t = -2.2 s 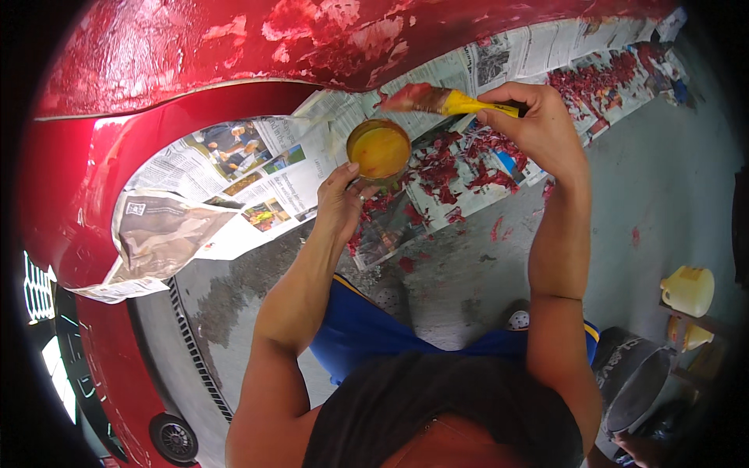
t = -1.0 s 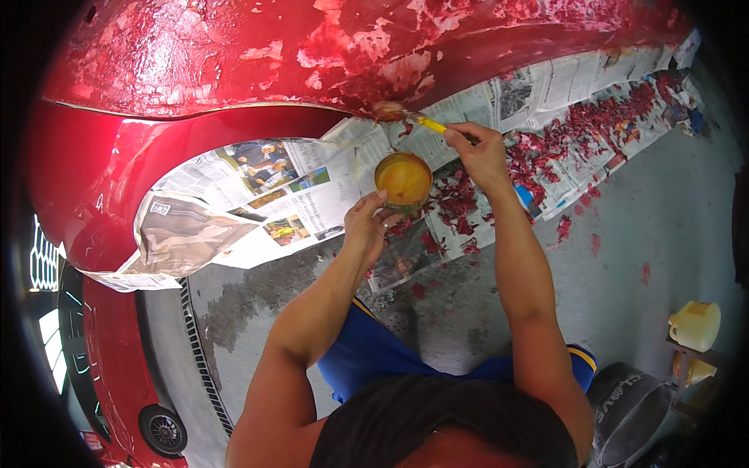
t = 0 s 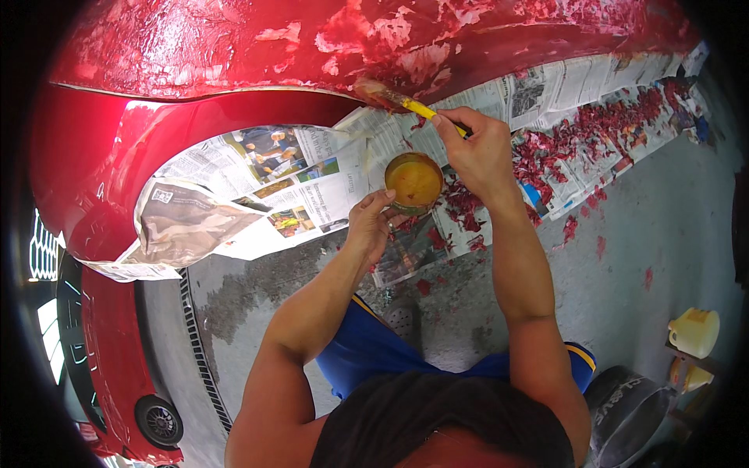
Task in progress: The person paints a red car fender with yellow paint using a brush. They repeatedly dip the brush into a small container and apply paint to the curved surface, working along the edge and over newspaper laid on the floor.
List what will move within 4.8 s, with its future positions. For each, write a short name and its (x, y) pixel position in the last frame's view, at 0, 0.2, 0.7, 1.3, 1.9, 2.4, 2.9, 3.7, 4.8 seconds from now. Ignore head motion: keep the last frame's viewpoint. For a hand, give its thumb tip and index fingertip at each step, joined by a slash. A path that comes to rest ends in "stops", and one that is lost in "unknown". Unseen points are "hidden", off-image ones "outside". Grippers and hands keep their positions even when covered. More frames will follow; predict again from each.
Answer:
yellow-handled paintbrush: (410, 104) (404, 102) (468, 116) (438, 113) (453, 122) (439, 120) (427, 129) (438, 123) (470, 122)
right hand: (438, 119)/(440, 114) (436, 119)/(439, 115) (485, 134)/(481, 139) (456, 116)/(450, 119) (489, 126)/(472, 124) (466, 132)/(450, 127) (456, 146)/(438, 134) (465, 149)/(447, 132) (486, 136)/(477, 121)

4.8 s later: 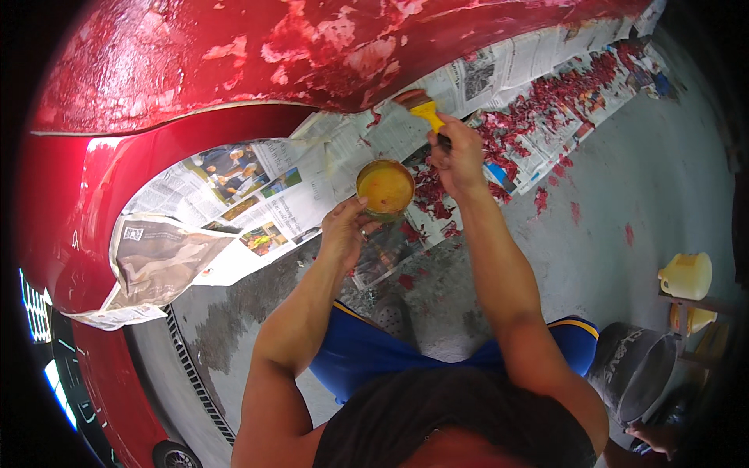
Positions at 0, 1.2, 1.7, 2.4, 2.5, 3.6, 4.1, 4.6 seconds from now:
yellow-handled paintbrush: (425, 111) (447, 161) (473, 169) (485, 167) (490, 167) (500, 158) (455, 145) (472, 163)
small green can of yellow liquid: (385, 191) (408, 169) (424, 177) (419, 175) (417, 175) (412, 168) (416, 166) (431, 172)
left hand: (362, 197)/(365, 197) (384, 179)/(391, 177) (402, 183)/(406, 185) (398, 178)/(404, 180) (396, 178)/(403, 179) (392, 176)/(394, 176) (406, 176)/(399, 172) (421, 179)/(413, 176)
right hand: (442, 122)/(431, 109) (487, 170)/(468, 156) (511, 173)/(497, 165) (528, 171)/(508, 161) (530, 169)/(512, 158) (520, 151)/(529, 164) (487, 149)/(481, 141) (488, 146)/(505, 155)

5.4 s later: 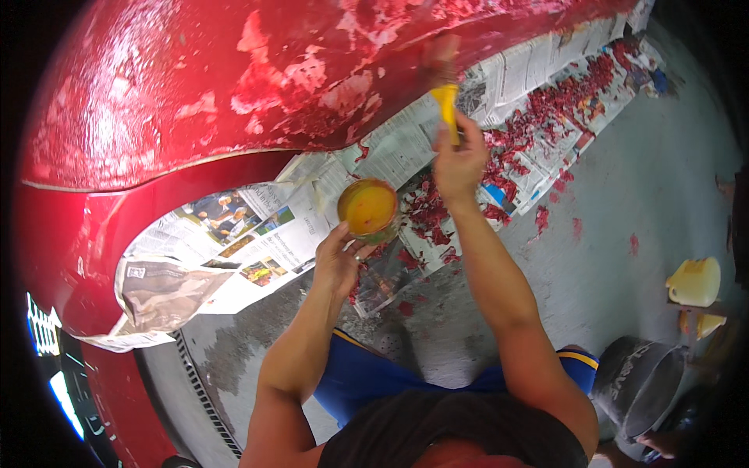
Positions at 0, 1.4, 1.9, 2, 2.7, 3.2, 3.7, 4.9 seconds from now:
yellow-handled paintbrush: (445, 92) (411, 111) (440, 104) (420, 108) (394, 143) (451, 137) (453, 169) (501, 68)
small green can of yellow liquid: (370, 211) (312, 224) (312, 223) (312, 224) (332, 222) (398, 185) (436, 172) (364, 198)
left hand: (343, 224)/(353, 220) (282, 241)/(299, 232) (280, 243)/(296, 231) (280, 241)/(296, 231) (304, 237)/(313, 230) (372, 200)/(378, 193) (422, 187)/(419, 183) (341, 218)/(350, 212)
right hand: (437, 124)/(443, 112) (405, 143)/(414, 132) (428, 130)/(433, 128) (411, 132)/(415, 131) (407, 165)/(403, 159) (496, 135)/(481, 120) (485, 175)/(476, 162) (509, 89)/(509, 89)

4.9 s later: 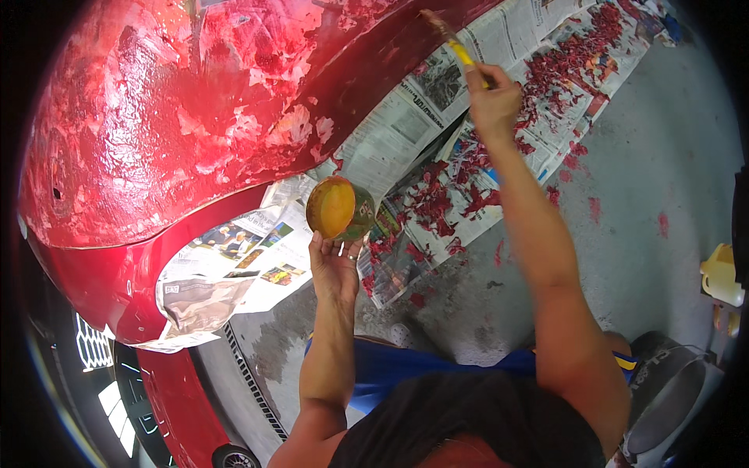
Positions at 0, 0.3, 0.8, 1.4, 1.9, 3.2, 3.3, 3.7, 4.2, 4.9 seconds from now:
yellow-handled paintbrush: (456, 48) (315, 143) (417, 90) (408, 105) (372, 150) (337, 150) (306, 178) (390, 65) (265, 157) (408, 164)
small green can of yellow liquid: (339, 209) (352, 217) (346, 223) (345, 223) (351, 219) (349, 232) (345, 232) (353, 230) (368, 223) (384, 188)
left hand: (316, 232)/(332, 222) (329, 234)/(343, 228) (325, 244)/(339, 235) (324, 243)/(337, 237) (329, 237)/(338, 232) (329, 250)/(336, 244) (329, 249)/(336, 244) (333, 246)/(341, 241) (349, 235)/(359, 229) (368, 208)/(374, 203)
right hand: (470, 70)/(473, 68) (344, 157)/(347, 148) (423, 114)/(429, 112) (427, 119)/(430, 111) (395, 156)/(397, 147) (356, 175)/(360, 164) (331, 197)/(334, 186) (406, 95)/(412, 93) (300, 156)/(305, 152) (443, 153)/(432, 137)

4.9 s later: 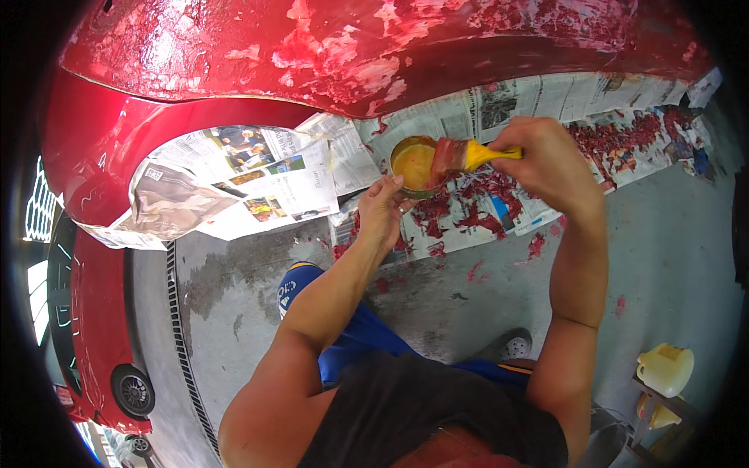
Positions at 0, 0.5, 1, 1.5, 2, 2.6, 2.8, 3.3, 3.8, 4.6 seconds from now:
yellow-handled paintbrush: (472, 154) (454, 150) (482, 53) (477, 48) (437, 59) (369, 116) (356, 113) (492, 95) (539, 64) outside
small green can of yellow liquid: (419, 167) (425, 160) (434, 133) (389, 172) (391, 176) (381, 181) (381, 180) (389, 178) (402, 173) (409, 173)
left hand: (398, 177)/(402, 176) (405, 170)/(406, 169) (404, 141)/(413, 139) (363, 179)/(373, 179) (367, 183)/(377, 182) (359, 187)/(367, 188) (359, 189)/(368, 189) (367, 184)/(375, 184) (379, 180)/(387, 179) (385, 179)/(394, 180)
right hand: (505, 160)/(501, 144) (480, 163)/(477, 150) (516, 70)/(511, 73) (484, 69)/(488, 73) (461, 73)/(461, 74) (388, 140)/(382, 125) (387, 150)/(379, 130) (489, 126)/(492, 118) (541, 89)/(545, 81) (535, 6)/outside

